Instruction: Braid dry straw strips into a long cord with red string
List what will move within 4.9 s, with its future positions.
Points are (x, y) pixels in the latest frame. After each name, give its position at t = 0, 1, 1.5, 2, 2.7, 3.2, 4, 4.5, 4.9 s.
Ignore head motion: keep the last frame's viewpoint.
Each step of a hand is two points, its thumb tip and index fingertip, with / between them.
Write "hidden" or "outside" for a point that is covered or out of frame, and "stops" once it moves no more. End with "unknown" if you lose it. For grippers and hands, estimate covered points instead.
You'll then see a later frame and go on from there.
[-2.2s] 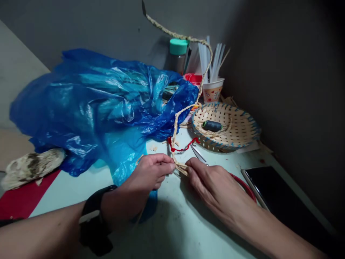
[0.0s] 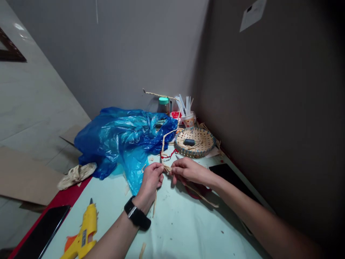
braided straw cord: (163, 144) (158, 148) (163, 163) stops
blue plastic bag: (125, 138) (125, 138) (125, 138) (121, 135) (120, 138) (117, 138) (116, 139) (114, 138) (105, 132)
pale dry straw strip: hidden hidden hidden hidden hidden hidden (172, 98) (168, 122) (174, 136)
left hand: (166, 166)/(165, 169) (157, 166)/(160, 163) (148, 141)/(154, 143) (151, 126)/(152, 124) (153, 124)/(156, 125) (154, 127)/(158, 128) (156, 123)/(159, 121) (144, 119)/(151, 114) (153, 117)/(157, 120)

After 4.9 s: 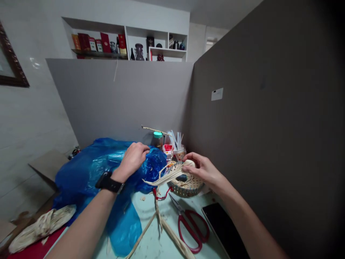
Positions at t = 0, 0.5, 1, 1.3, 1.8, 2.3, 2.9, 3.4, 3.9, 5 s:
pale dry straw strip: (170, 175) (183, 170) (178, 174) (176, 174) (178, 174) (175, 174) (175, 173) (174, 174) (173, 178) (168, 174)
left hand: (150, 154)/(154, 156) (185, 176)/(182, 177) (182, 181)/(175, 181) (176, 181)/(170, 182) (179, 183)/(171, 183) (182, 174)/(176, 177) (177, 167)/(177, 170) (178, 170)/(175, 172) (175, 172)/(174, 173) (171, 165)/(168, 165)
right hand: (183, 167)/(184, 162) (186, 164)/(186, 159) (189, 161)/(189, 154) (186, 161)/(187, 155) (192, 159)/(186, 155) (192, 154)/(190, 143) (177, 167)/(177, 169) (176, 168)/(177, 168) (174, 172)/(176, 169) (182, 164)/(183, 167)

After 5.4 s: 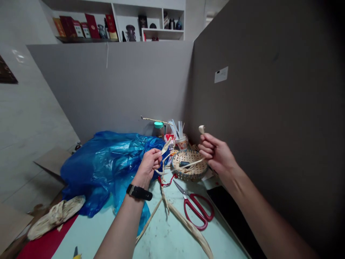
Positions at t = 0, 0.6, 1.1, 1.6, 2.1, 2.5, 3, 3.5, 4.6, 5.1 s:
braided straw cord: (163, 176) (163, 176) (163, 176) (163, 176) (163, 193) (158, 192) (155, 195) stops
pale dry straw strip: (161, 153) (180, 167) (176, 176) (173, 184) (171, 201) (171, 198) (171, 196) (171, 198) (172, 197) (172, 196)
narrow torn straw strip: (203, 155) hidden hidden (215, 189) stops
left hand: (165, 153)/(161, 155) (176, 166)/(177, 169) (170, 174)/(171, 178) (164, 189)/(162, 194) (164, 202)/(165, 201) (166, 196)/(164, 196) (165, 195)/(165, 195) (167, 197)/(168, 195) (168, 192)/(168, 195) (167, 194)/(167, 196)
right hand: (205, 135)/(208, 140) (194, 164)/(190, 158) (188, 179)/(188, 181) (179, 183)/(182, 193) (174, 203)/(178, 208) (177, 200)/(178, 207) (174, 185)/(180, 195) (172, 198)/(179, 209) (173, 198)/(180, 211) (171, 197)/(181, 207)

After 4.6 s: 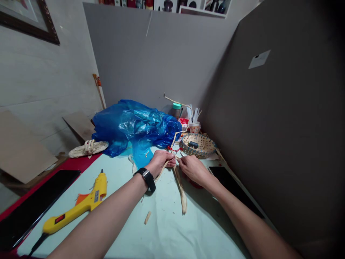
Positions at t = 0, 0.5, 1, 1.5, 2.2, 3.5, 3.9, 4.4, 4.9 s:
braided straw cord: (174, 140) (172, 140) (176, 137) (179, 136) (178, 137) (177, 137) (178, 137) (179, 137) (183, 136)
left hand: (176, 156)/(175, 157) (174, 157)/(174, 158) (175, 156)/(175, 158) (175, 156)/(175, 157) (174, 160)/(174, 159) (170, 162)/(172, 162) (169, 162)/(172, 160) (170, 161)/(171, 166) (178, 160)/(175, 166)
right hand: (179, 159)/(182, 171) (178, 158)/(184, 169) (178, 159)/(183, 169) (182, 156)/(185, 160) (176, 165)/(174, 164) (171, 157)/(172, 164) (172, 157)/(170, 161) (172, 158)/(171, 162) (173, 157)/(172, 160)

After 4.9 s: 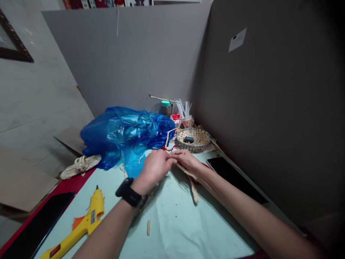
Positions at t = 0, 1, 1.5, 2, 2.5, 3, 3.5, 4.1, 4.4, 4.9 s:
left hand: (173, 161)/(171, 167) (168, 164)/(167, 167) (167, 162)/(168, 163) (168, 165)/(167, 164) (167, 167)/(169, 168) (168, 166)/(171, 168) (168, 154)/(167, 162) (169, 162)/(167, 164) (168, 165)/(168, 167) (167, 165)/(165, 166)
right hand: (168, 158)/(168, 161) (172, 162)/(172, 168) (166, 174)/(165, 172) (170, 158)/(168, 156) (167, 160)/(170, 168) (169, 161)/(171, 167) (167, 161)/(172, 166) (171, 162)/(170, 161) (175, 164)/(176, 168) (166, 167)/(169, 171)

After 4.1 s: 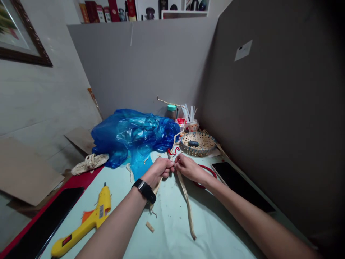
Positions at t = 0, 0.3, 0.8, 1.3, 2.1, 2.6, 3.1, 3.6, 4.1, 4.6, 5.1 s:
left hand: (174, 164)/(172, 165) (173, 167)/(173, 168) (172, 167)/(170, 167) (170, 169)/(171, 169) (174, 175)/(178, 177) (170, 160)/(171, 163) (173, 168)/(172, 171) (171, 168)/(168, 170) (171, 170)/(173, 167) (169, 169)/(170, 173) (180, 174)/(178, 179)
right hand: (176, 164)/(175, 163) (180, 166)/(180, 170) (172, 168)/(174, 173) (171, 165)/(172, 173) (172, 166)/(176, 172) (171, 163)/(172, 170) (179, 167)/(179, 171) (172, 172)/(174, 173) (172, 165)/(172, 173) (172, 166)/(174, 173) (176, 171)/(178, 175)

